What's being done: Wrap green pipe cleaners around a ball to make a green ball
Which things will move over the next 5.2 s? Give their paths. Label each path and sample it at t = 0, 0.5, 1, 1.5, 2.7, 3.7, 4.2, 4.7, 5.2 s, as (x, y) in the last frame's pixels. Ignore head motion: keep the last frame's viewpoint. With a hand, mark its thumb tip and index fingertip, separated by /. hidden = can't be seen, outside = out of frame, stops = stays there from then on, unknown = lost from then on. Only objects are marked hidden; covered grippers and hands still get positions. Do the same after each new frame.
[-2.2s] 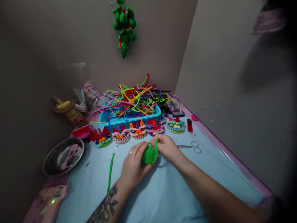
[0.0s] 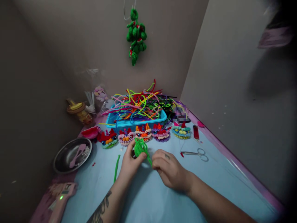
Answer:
green pipe cleaner ball: (141, 149) (145, 151) (147, 154) (146, 150) (140, 152) (142, 152) (147, 156) stops
left hand: (146, 153)/(139, 141) (149, 157)/(143, 141) (153, 161)/(147, 144) (150, 158)/(144, 142) (148, 157)/(142, 142) (145, 158)/(143, 141) (148, 164)/(149, 145) (150, 164)/(150, 146) (152, 165)/(151, 147)
right hand: (158, 166)/(153, 172) (155, 149)/(155, 151) (155, 158)/(155, 160) (153, 158)/(152, 163) (150, 167)/(144, 168) (157, 157)/(151, 153) (149, 154)/(149, 148) (149, 150)/(151, 154) (149, 151)/(156, 157)

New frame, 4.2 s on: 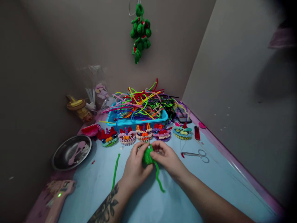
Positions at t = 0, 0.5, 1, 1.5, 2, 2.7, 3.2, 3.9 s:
left hand: (148, 164)/(149, 144) (150, 164)/(151, 146) (152, 164)/(152, 147) (148, 157)/(144, 142) (158, 170)/(151, 144) (155, 161)/(144, 139) (155, 162)/(144, 140) (153, 160)/(148, 143)
right hand: (150, 154)/(150, 147) (150, 150)/(152, 154) (150, 150)/(156, 157) (152, 158)/(150, 156) (158, 143)/(157, 139) (152, 150)/(156, 156) (150, 154)/(154, 159) (150, 155)/(155, 159)

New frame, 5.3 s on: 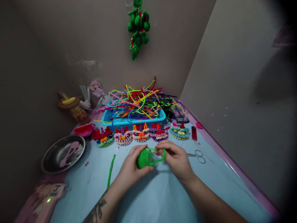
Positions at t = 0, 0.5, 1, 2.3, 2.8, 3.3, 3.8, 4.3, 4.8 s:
green pipe cleaner ball: (145, 159) (149, 158) (149, 156) (140, 151) (136, 150) (146, 157) stops
left hand: (151, 168)/(148, 146) (147, 166)/(149, 147) (146, 161)/(150, 148) (145, 156)/(137, 141) (140, 155)/(135, 139) (151, 166)/(147, 147) stops
right hand: (158, 151)/(156, 149) (155, 148)/(157, 144) (155, 149)/(159, 147) (151, 156)/(151, 156) (151, 170)/(149, 171) (152, 156)/(152, 148) (150, 151)/(152, 149) (149, 154)/(149, 149) (149, 151)/(148, 151)

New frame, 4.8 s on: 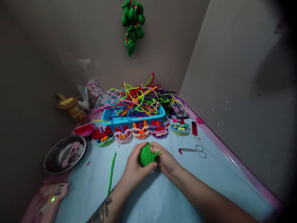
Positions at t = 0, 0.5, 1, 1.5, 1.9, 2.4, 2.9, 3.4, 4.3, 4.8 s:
green pipe cleaner ball: (147, 155) (143, 151) (142, 150) (144, 152) (143, 152) (145, 153) (146, 155) (146, 157) (149, 158) (146, 154)
left hand: (154, 163)/(148, 144) (149, 157)/(142, 141) (149, 157)/(141, 140) (153, 161)/(145, 141) (152, 159)/(144, 140) (152, 159)/(146, 140) (153, 162)/(146, 141) (154, 164)/(148, 142) (156, 167)/(152, 147) (155, 164)/(144, 141)
right hand: (149, 148)/(149, 148) (152, 149)/(150, 145) (154, 153)/(154, 138) (149, 157)/(146, 150) (147, 156)/(145, 151) (146, 151)/(146, 148) (146, 153)/(148, 149) (146, 154)/(148, 152) (149, 146)/(154, 148) (148, 150)/(152, 155)

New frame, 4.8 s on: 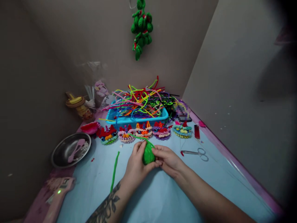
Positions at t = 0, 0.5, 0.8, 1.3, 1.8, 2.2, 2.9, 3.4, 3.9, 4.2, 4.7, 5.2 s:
left hand: (157, 163)/(147, 141) (144, 147)/(146, 142) (143, 147)/(147, 144) (149, 155)/(146, 143) (141, 150)/(141, 144) (140, 149)/(140, 146) (147, 157)/(147, 153) (149, 160)/(145, 153) (150, 159)/(148, 146) (149, 160)/(147, 146) (151, 158)/(149, 155) (153, 159)/(151, 158)
right hand: (151, 149)/(154, 154) (157, 142)/(151, 151) (153, 148)/(152, 151) (153, 149)/(150, 146) (156, 152)/(151, 144) (155, 154)/(151, 145) (154, 153)/(155, 150) (155, 154)/(156, 152) (157, 152)/(158, 150) (160, 149)/(159, 147) (154, 153)/(154, 154) (153, 153)/(152, 155)

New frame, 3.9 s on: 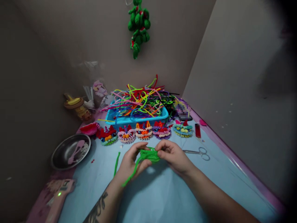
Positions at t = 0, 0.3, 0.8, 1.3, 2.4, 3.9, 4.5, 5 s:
green pipe cleaner ball: (150, 155) (151, 155) (148, 154) (148, 151) (152, 161) (148, 155) (146, 155) (146, 154)
left hand: (150, 161)/(147, 146) (149, 161)/(147, 147) (151, 159)/(149, 156) (153, 160)/(151, 159) (156, 170)/(154, 169) (152, 164)/(152, 163) (151, 161)/(149, 161) (151, 162)/(149, 160)
right hand: (157, 153)/(158, 150) (160, 150)/(159, 148) (153, 153)/(154, 155) (153, 154)/(152, 156) (156, 162)/(155, 167) (154, 151)/(154, 155) (154, 156)/(148, 157) (154, 156)/(151, 160)

